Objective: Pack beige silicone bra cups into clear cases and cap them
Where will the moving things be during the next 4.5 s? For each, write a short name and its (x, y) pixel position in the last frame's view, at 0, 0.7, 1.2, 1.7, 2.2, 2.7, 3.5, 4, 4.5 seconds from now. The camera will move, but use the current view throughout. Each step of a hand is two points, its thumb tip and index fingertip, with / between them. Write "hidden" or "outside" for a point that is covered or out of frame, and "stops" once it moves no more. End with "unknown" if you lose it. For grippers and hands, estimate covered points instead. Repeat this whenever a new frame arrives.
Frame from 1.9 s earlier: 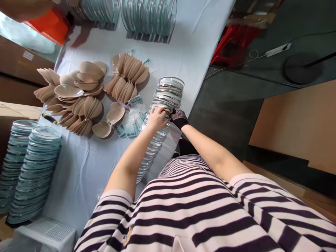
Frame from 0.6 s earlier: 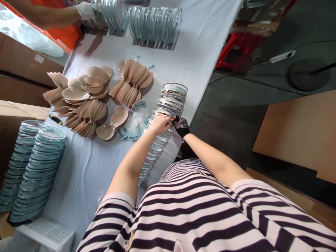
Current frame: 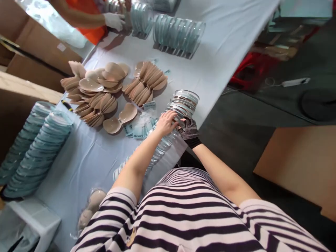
beige silicone bra cup pair: (120, 119) (118, 118) (118, 127) (137, 167) (162, 189) (163, 194) (163, 196) (150, 194) (143, 202)
left hand: (178, 122)/(178, 117) (126, 121)/(125, 116) (117, 125)/(121, 127) (135, 157)/(138, 159) (157, 176)/(159, 179) (158, 179)/(160, 181) (162, 186)/(162, 185) (155, 185)/(160, 179) (140, 166)/(144, 167)
right hand: (179, 125)/(180, 120) (137, 116)/(132, 111) (122, 123)/(123, 124) (140, 152)/(144, 153) (158, 169)/(160, 170) (162, 174)/(163, 176) (160, 177)/(163, 176) (155, 176)/(159, 174) (131, 196)/(125, 196)

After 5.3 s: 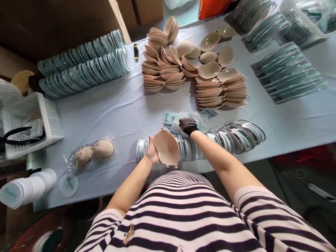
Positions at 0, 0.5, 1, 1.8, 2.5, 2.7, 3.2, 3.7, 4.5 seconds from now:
beige silicone bra cup pair: (167, 148) (172, 142) (184, 146) (238, 164) (210, 160) (212, 156) (205, 146) (207, 145) (208, 147)
small white and teal sachet: (177, 128) (171, 144) (185, 149) hidden hidden hidden hidden hidden hidden
left hand: (150, 134)/(166, 137) (164, 134)/(177, 134) (180, 143)/(187, 141) (208, 151)/(212, 148) (206, 150)/(212, 146) (205, 149)/(216, 136) (205, 149)/(211, 129) (204, 150)/(212, 131) (206, 152)/(210, 145)
right hand: (181, 124)/(181, 123) (177, 155)/(173, 150) unknown

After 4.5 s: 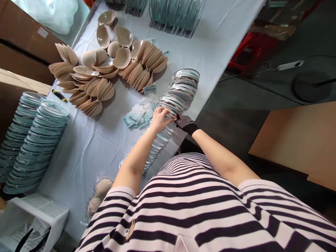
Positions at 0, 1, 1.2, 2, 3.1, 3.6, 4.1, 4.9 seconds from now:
beige silicone bra cup pair: hidden hidden hidden hidden hidden (115, 105) (119, 112) (125, 110)
stack of beige silicone bra cups: (97, 98) (97, 98) (97, 98) (97, 98) (97, 97) (110, 101) (114, 110) (114, 112)
left hand: (171, 120)/(169, 113) (171, 118)/(170, 118) (172, 117)/(169, 116) (160, 137)/(157, 123) (130, 114)/(123, 111) (108, 117)/(104, 117) (116, 128)/(99, 128) (124, 119)/(122, 112)
right hand: (174, 118)/(174, 118) (173, 123)/(171, 120) (173, 122)/(170, 119) (165, 121)/(161, 112) (113, 100)/(100, 93) (120, 105)/(119, 106) (133, 104)/(132, 97) (130, 98)/(131, 99)

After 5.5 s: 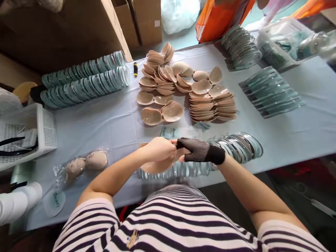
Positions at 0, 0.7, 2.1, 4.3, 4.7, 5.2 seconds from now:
beige silicone bra cup pair: (165, 161) (176, 215) (178, 214) (166, 193) (164, 189) (161, 170)
left hand: (170, 150)/(167, 155) (177, 203)/(172, 203) (178, 206)/(175, 206) (169, 178)/(172, 176) (164, 167)/(173, 172) (152, 152)/(166, 157)
right hand: (181, 155)/(173, 140) (178, 196)/(178, 196) (180, 201)/(179, 202) (157, 185)/(168, 178) (170, 173)/(168, 164) (179, 137)/(178, 125)

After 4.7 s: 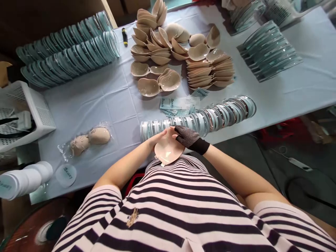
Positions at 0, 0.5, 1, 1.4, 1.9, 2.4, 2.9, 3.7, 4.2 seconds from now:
beige silicone bra cup pair: (169, 148) (165, 133) (165, 122) (174, 124) (183, 125) (206, 133) (210, 138) (203, 127) (200, 128)
small white and teal sachet: hidden (178, 101) (178, 94) (175, 122) (185, 128) (203, 135) hidden hidden hidden
left hand: (168, 129)/(176, 134) (155, 117)/(169, 122) (160, 118)/(162, 116) (174, 120)/(174, 118) (182, 125)/(184, 123) (207, 141)/(204, 135) (199, 131)/(200, 127) (197, 133)/(206, 113) (194, 133)/(202, 114)
right hand: (174, 134)/(171, 128) (179, 108)/(177, 97) (181, 96)/(181, 100) (182, 123)/(186, 112) (185, 135)/(183, 126) (214, 140)/(211, 136) (212, 145)/(215, 138) unknown

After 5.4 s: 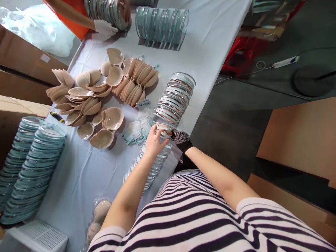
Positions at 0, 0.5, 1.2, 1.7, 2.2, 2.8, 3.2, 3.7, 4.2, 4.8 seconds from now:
beige silicone bra cup pair: (108, 130) (108, 130) (108, 130) (108, 130) (116, 130) (133, 163) (158, 187) (165, 202) (165, 194) (161, 196)
clear plastic case: (164, 133) (164, 131) (160, 126) hidden hidden hidden hidden hidden hidden hidden
left hand: (167, 139)/(163, 130) (167, 138)/(164, 135) (158, 151)/(152, 134) (125, 135)/(123, 130) (117, 131)/(115, 129) (126, 156)/(129, 158) (150, 181)/(153, 182) (159, 188)/(160, 191) (157, 184)/(158, 186) (154, 184)/(157, 187)
right hand: (172, 134)/(171, 134) (167, 140)/(168, 136) (166, 135)/(166, 123) (130, 127)/(126, 122) unknown

